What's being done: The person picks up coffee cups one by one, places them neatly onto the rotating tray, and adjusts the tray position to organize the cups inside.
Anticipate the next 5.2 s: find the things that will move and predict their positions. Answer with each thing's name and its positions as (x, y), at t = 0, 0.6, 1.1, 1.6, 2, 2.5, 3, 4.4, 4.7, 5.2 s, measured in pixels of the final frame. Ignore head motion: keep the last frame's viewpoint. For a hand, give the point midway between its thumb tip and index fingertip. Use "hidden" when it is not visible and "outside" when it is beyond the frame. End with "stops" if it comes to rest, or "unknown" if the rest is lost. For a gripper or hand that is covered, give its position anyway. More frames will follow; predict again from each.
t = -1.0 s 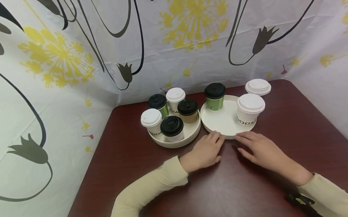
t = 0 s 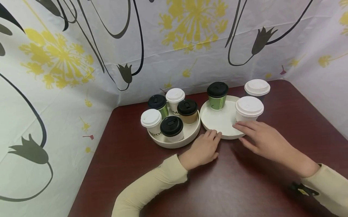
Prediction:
black coffee cup with white lid: (256, 93) (256, 93) (256, 93) (255, 93) (255, 93) (256, 91) (258, 82) (227, 89) (220, 100) (215, 112)
right hand: (239, 131) (256, 93) (258, 80) (257, 86) (258, 87) (260, 83) (262, 74) (233, 81) (225, 94) (219, 107)

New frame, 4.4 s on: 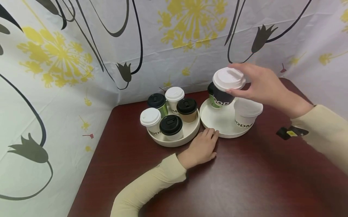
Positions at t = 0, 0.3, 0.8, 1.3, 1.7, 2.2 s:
black coffee cup with white lid: (226, 87) (219, 98) (214, 110) (213, 115) (213, 116) hidden
right hand: (232, 79) (224, 93) (218, 106) (216, 110) (216, 111) unknown

